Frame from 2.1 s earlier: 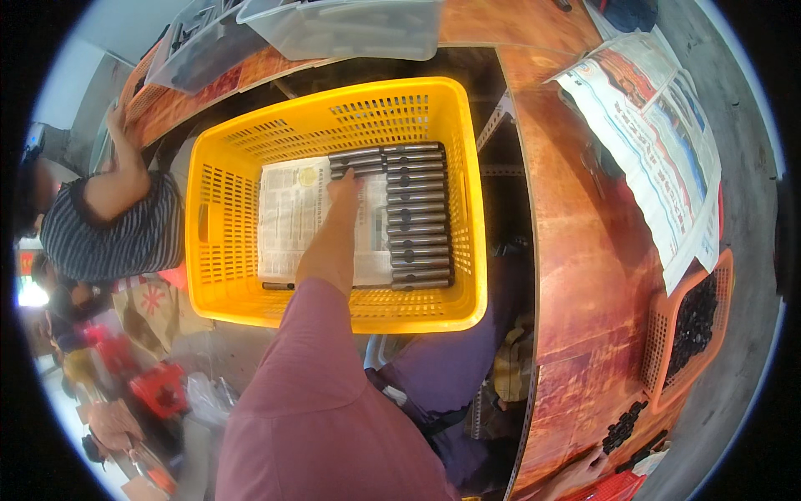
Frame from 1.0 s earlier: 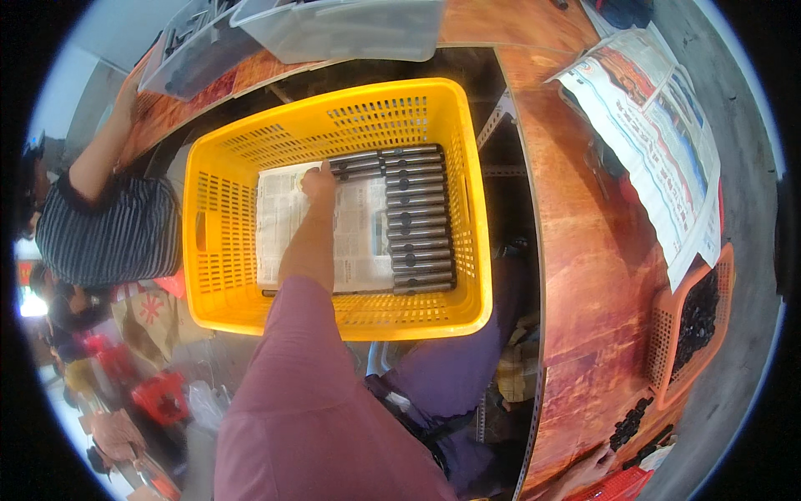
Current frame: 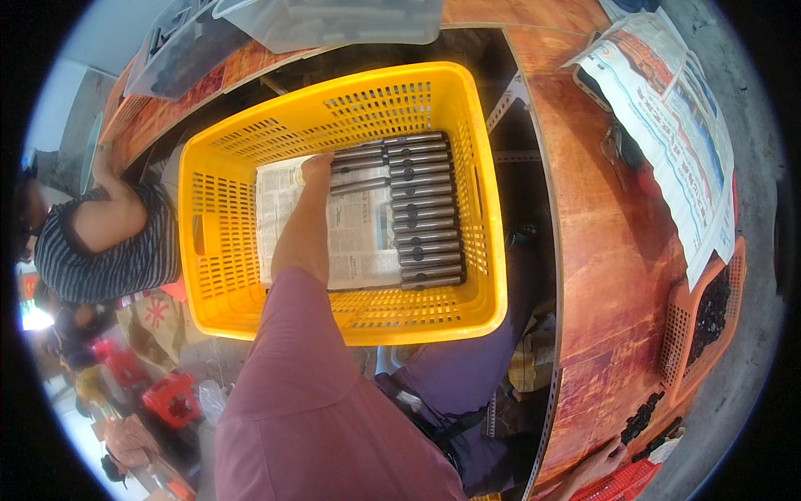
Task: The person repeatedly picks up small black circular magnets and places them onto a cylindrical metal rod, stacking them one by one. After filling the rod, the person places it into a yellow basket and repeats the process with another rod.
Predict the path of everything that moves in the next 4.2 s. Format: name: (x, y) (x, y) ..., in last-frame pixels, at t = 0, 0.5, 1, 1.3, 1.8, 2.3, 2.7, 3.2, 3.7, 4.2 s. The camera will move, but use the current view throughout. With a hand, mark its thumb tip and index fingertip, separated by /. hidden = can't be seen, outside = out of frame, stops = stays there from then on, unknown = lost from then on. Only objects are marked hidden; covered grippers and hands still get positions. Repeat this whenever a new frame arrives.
left hand: (332, 153)/(325, 156) (335, 154)/(328, 158) (341, 158)/(335, 152) (339, 156)/(332, 153) (337, 150)/(330, 154) (337, 146)/(329, 153) (336, 148)/(331, 154) (334, 147)/(327, 158) (347, 189)/(341, 183) (347, 196)/(345, 185)

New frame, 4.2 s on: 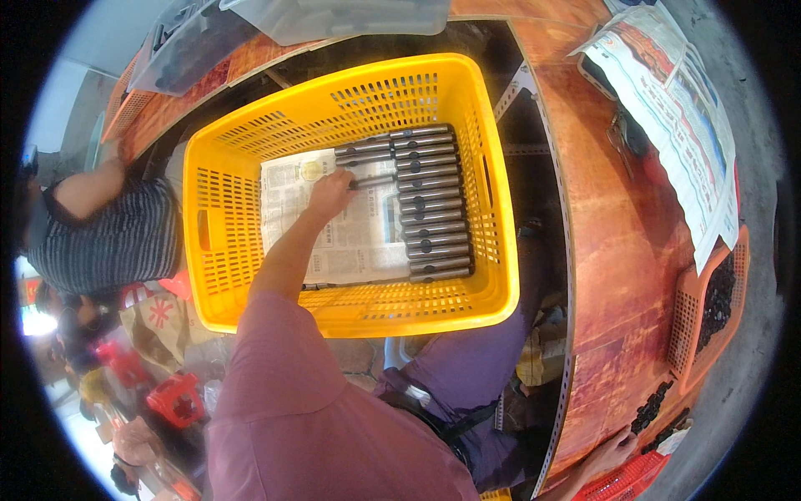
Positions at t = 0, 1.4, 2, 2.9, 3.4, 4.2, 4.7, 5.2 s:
grey metal tube with oval side hole: hidden hidden hidden hidden hidden outside (602, 480) outside
left hand: (353, 191)/(350, 180) (365, 173)/(370, 143) (370, 173)/(372, 139) (363, 177)/(350, 143) (340, 179)/(325, 163) (330, 96)/(324, 86) (639, 404)/(640, 399) (634, 393)/(634, 391)
right hand: (632, 428)/(628, 433) (631, 428)/(626, 434) (631, 427)/(626, 433) (632, 426)/(628, 431) (631, 425)/(627, 431) (600, 472)/(604, 471) (590, 485)/(595, 483) outside

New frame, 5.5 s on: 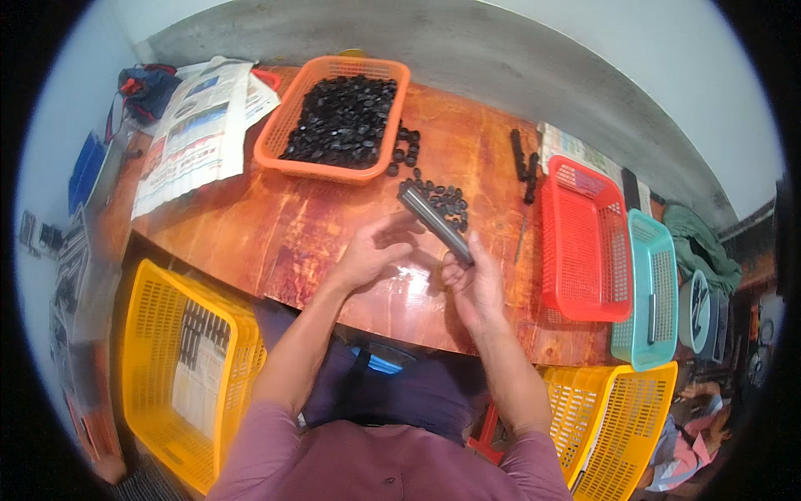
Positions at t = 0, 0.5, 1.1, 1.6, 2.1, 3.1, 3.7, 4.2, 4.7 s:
grey metal tube with oval side hole: (437, 224) (405, 234) (404, 235) (405, 240) stops
small black oval piece: hidden (463, 227) (463, 227) (464, 228) (467, 229) (481, 236) (471, 243) (472, 242) (424, 229)
left hand: (410, 244)/(416, 216) (403, 234)/(410, 206) (401, 229)/(410, 208) (404, 234)/(411, 210) (408, 233)/(411, 210) (407, 232)/(413, 211) (406, 233)/(412, 210) (405, 233)/(412, 211) (411, 235)/(420, 208)
right hand: (476, 234)/(461, 244) (409, 263)/(427, 259) (469, 234)/(475, 220) (469, 234)/(473, 226) (475, 234)/(474, 228) (480, 240)/(485, 231) (474, 252)/(475, 236) (475, 251)/(478, 237) (431, 240)/(435, 224)

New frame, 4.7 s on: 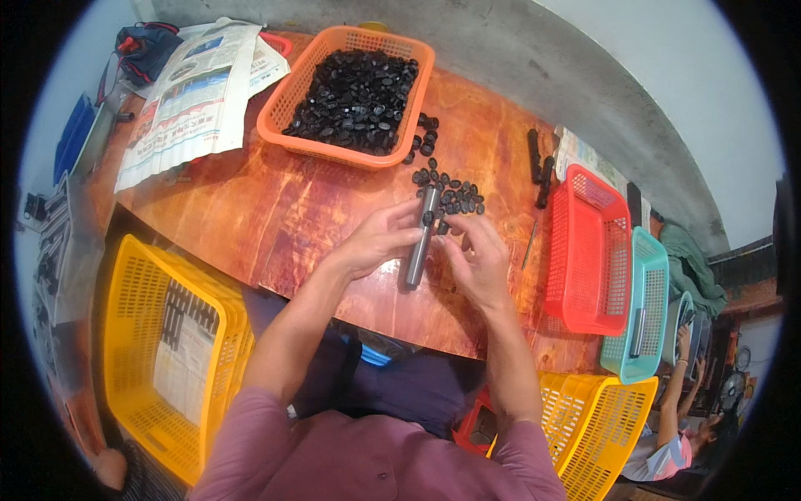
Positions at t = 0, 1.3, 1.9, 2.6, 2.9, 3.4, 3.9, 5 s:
grey metal tube with oval side hole: (422, 237) (406, 250) (410, 277) (412, 273) (417, 274) (425, 273) (426, 278) (425, 287)
small black oval piece: (442, 228) (418, 230) hidden hidden hidden hidden hidden hidden
left hand: (424, 231)/(433, 202) (414, 233)/(425, 219) (419, 246)/(432, 261) (420, 262)/(428, 267) (430, 280)/(433, 256) (432, 284)/(441, 267) (428, 291)/(438, 268) (425, 296)/(437, 275)
right hand: (445, 239)/(451, 222) (427, 251)/(426, 229) (441, 233)/(443, 220) (440, 237)/(438, 219) (448, 251)/(440, 244) (455, 280)/(450, 266) (456, 274)/(454, 267) (454, 240)/(456, 244)

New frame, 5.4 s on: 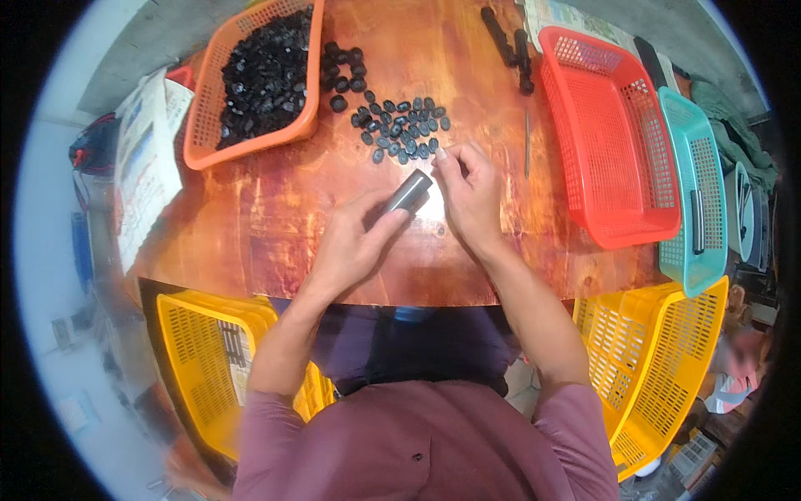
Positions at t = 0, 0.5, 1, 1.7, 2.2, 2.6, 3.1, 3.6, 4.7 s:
grey metal tube with oval side hole: (390, 213) (387, 237) (398, 227) (399, 229) (401, 234) (402, 238) (405, 239) (404, 247) (387, 217)
left hand: (404, 215)/(403, 202) (384, 206)/(412, 214) (421, 228)/(416, 206) (413, 231)/(420, 199) (421, 236)/(423, 208) (428, 244)/(429, 219) (428, 246)/(424, 224) (428, 251)/(425, 230) (404, 211)/(400, 190)
right hand: (437, 156)/(441, 167) (430, 158)/(435, 166) (430, 155)/(433, 173) (419, 166)/(427, 176) (423, 185)/(431, 186) (425, 189)/(435, 193) (424, 173)/(437, 172) (429, 178)/(439, 177) (469, 156)/(463, 165)

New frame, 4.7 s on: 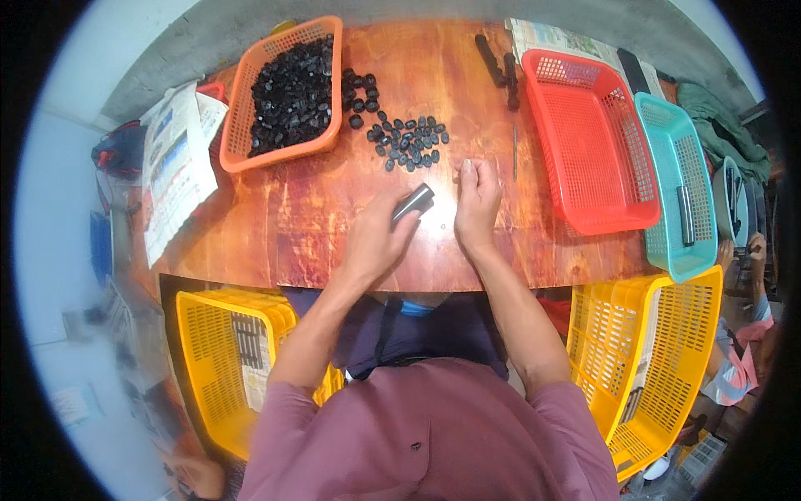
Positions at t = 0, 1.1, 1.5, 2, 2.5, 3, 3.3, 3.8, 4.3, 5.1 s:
grey metal tube with oval side hole: (397, 217) (381, 231) (384, 231) (386, 229) (386, 234) (392, 245) (395, 240) (411, 230) (415, 225) (412, 237)
small black oval piece: hidden hidden (431, 206) (419, 208) (384, 215) hidden hidden hidden hidden hidden
left hand: (411, 211)/(408, 194) (366, 207)/(387, 203) (369, 209)/(389, 202) (375, 211)/(394, 199) (379, 210)/(393, 197) (391, 208)/(408, 227) (399, 212)/(412, 229) (425, 235)/(421, 217) (426, 234)/(425, 212) (427, 240)/(425, 221)
right hand: (465, 164)/(460, 173) (429, 210)/(432, 208) (447, 210)/(447, 189) (423, 217)/(423, 200) (391, 224)/(388, 208) (406, 199)/(402, 190) (408, 199)/(406, 187) (444, 206)/(435, 194) (450, 220)/(445, 206) (427, 182)/(435, 180)

